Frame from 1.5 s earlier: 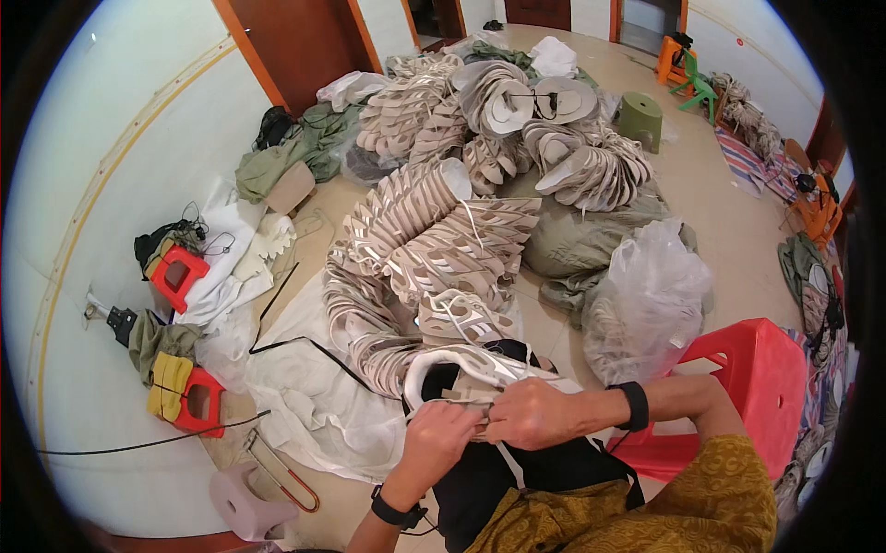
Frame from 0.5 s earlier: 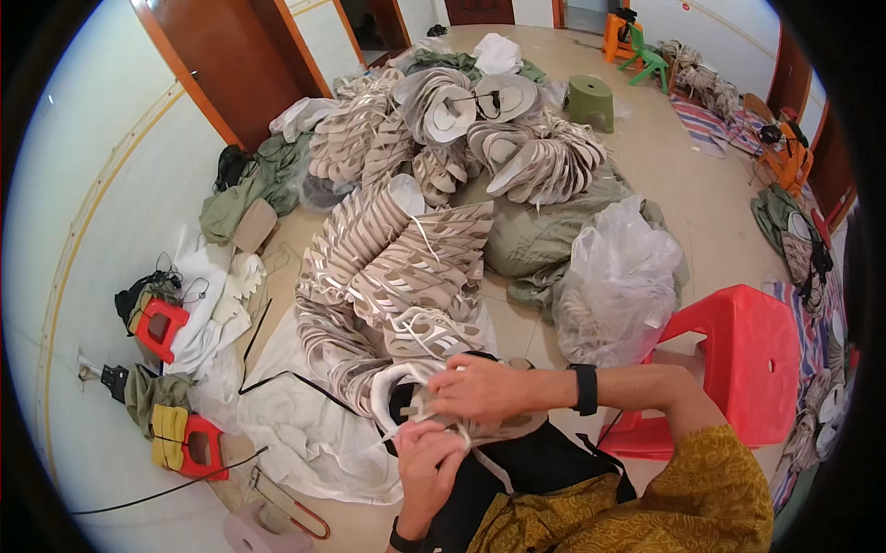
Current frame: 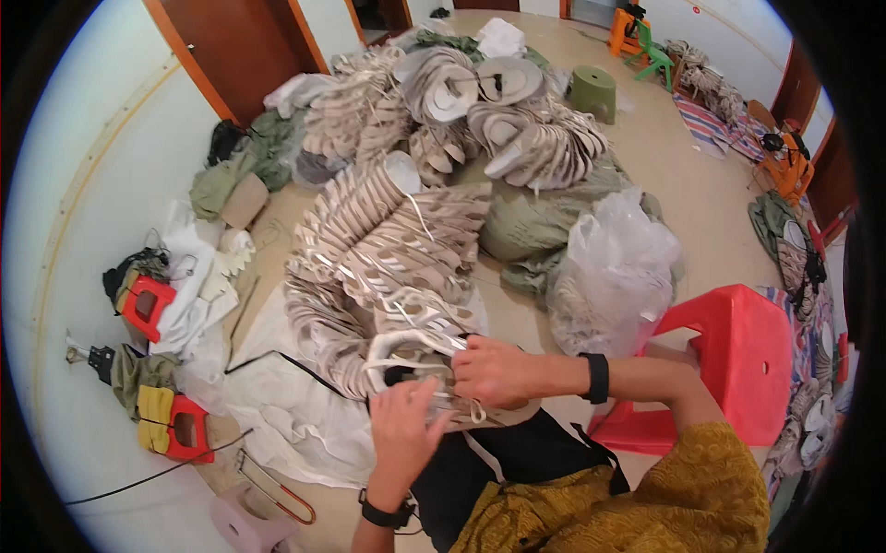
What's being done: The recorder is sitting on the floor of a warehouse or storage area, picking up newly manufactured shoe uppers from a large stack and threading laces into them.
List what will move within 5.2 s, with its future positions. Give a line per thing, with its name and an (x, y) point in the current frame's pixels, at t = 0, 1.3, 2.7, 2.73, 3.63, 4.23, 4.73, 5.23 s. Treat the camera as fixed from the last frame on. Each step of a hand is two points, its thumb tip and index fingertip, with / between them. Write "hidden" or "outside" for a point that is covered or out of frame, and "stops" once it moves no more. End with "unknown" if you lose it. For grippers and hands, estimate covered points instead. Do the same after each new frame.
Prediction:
beige and white shoe upper: (446, 379) (437, 385) (442, 390) (445, 386) (442, 386) (444, 393) (437, 395) (431, 408)
cream shoelace: (468, 401) (449, 411) (463, 404) (465, 403) (470, 426) (460, 401) (455, 410) (456, 430)
left hand: (442, 412)/(431, 384) (436, 415)/(430, 400) (435, 405)/(430, 396) (436, 404)/(431, 397) (424, 361)/(421, 384) (429, 355)/(429, 400) (412, 375)/(425, 410) (403, 394)/(416, 420)
right hand: (473, 397)/(466, 390) (472, 446)/(474, 433) (481, 370)/(469, 353) (484, 367)/(474, 351) (462, 434)/(441, 433) (457, 375)/(438, 358) (478, 395)/(455, 373) (435, 404)/(404, 374)

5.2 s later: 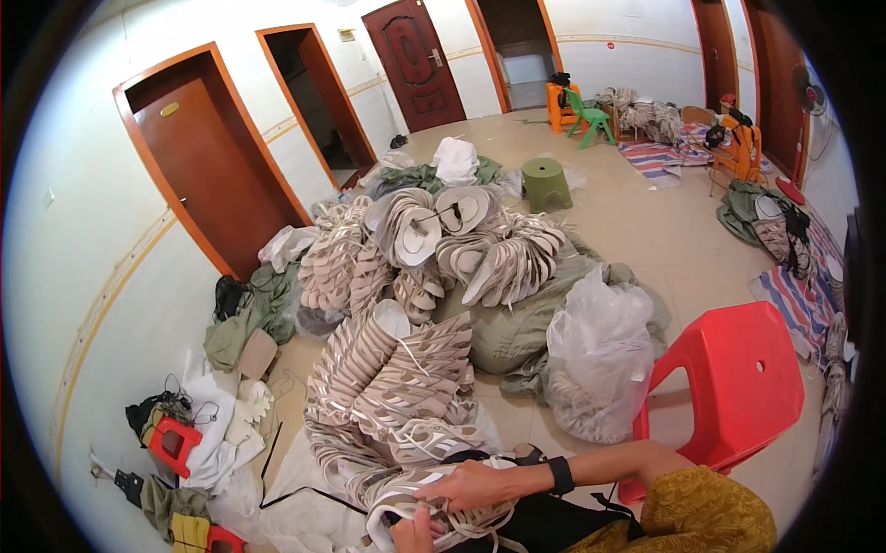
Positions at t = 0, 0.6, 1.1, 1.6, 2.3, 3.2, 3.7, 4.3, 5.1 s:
cream shoelace: (468, 524) (456, 513) (468, 521) (467, 503) (462, 492) (460, 508) (493, 485) (476, 515) (462, 517)
left hand: (416, 504)/(435, 523) (401, 505)/(421, 529) (425, 505)/(435, 528) (421, 503)/(434, 527) (424, 510)/(436, 532) (426, 512)/(436, 535) (435, 506)/(444, 529) (432, 508)/(444, 531) (406, 493)/(436, 508)
right hand: (446, 507)/(414, 489) (472, 492)/(441, 474) (451, 510)/(421, 498) (483, 464)/(461, 447) (476, 444)/(478, 443) (458, 473)/(457, 470) (522, 370)/(522, 373) (467, 494)/(461, 493) (469, 512)/(468, 507)

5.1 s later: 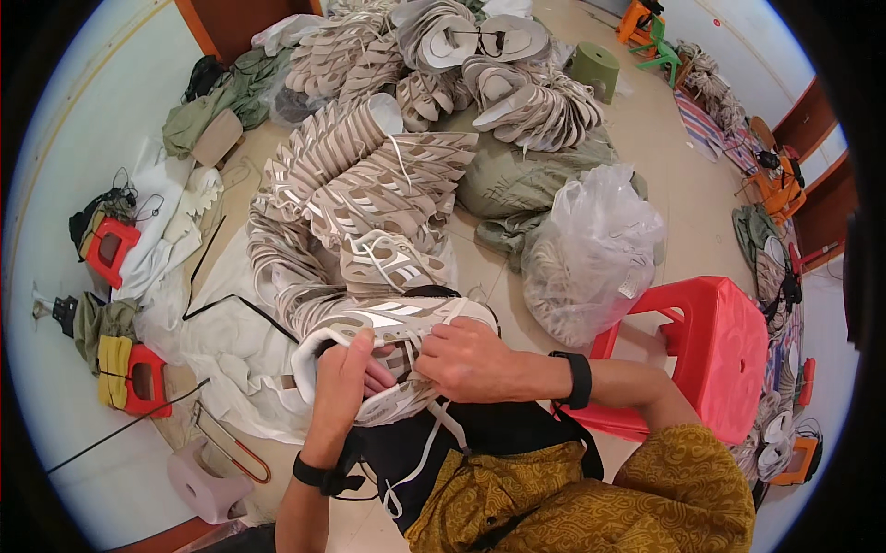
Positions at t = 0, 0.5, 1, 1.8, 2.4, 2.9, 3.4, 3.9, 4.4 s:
beige and white shoe upper: (397, 354) (389, 359) (394, 348) (385, 331) (377, 333) (361, 349) (363, 332) (354, 338) (372, 346)
cream shoelace: (422, 380) (422, 374) (417, 393) (412, 380) (425, 364) (413, 352) (398, 356) (399, 331) (412, 344)
left hand: (360, 327)/(389, 356) (355, 329)/(387, 357) (354, 324)/(383, 365) (311, 309)/(339, 333) (307, 325)/(341, 346) (335, 365)/(368, 374) (321, 371)/(354, 365) (362, 389)/(382, 387) (357, 377)/(366, 373)
right hand: (433, 375)/(434, 368) (432, 346)/(431, 342) (430, 379)/(435, 371) (555, 509)/(539, 501) (574, 528)/(542, 533) (425, 336)/(424, 324) (431, 384)/(424, 375) (395, 354)/(402, 346) (428, 413)/(433, 399)

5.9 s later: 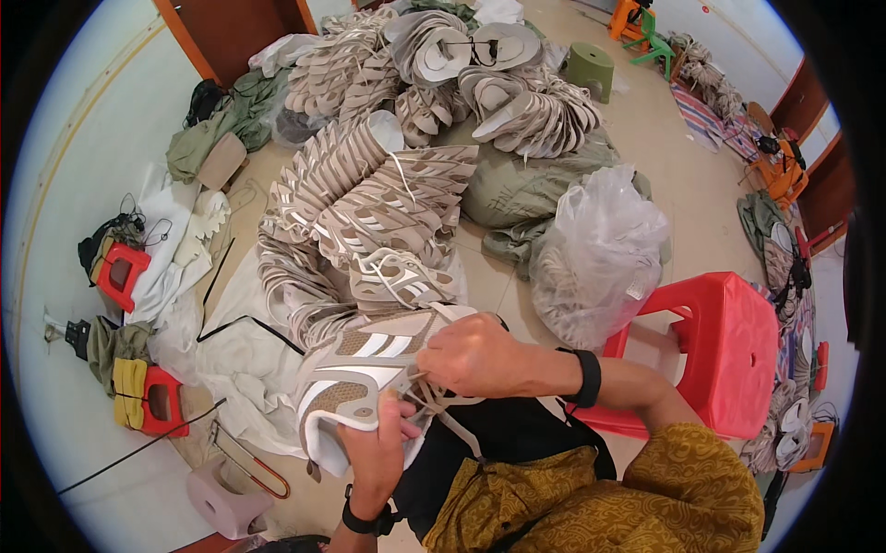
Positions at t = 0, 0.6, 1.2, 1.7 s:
beige and white shoe upper: (381, 377) (363, 371) (353, 376) (385, 377)
cream shoelace: (429, 394) (416, 380) (449, 353) (406, 384)
left hand: (385, 394)/(399, 403) (361, 386)/(374, 387) (335, 388)/(356, 393) (338, 375)/(359, 373)
right hand: (437, 370)/(440, 363) (432, 379)/(419, 344) (595, 191)/(598, 188) (438, 381)/(425, 370)

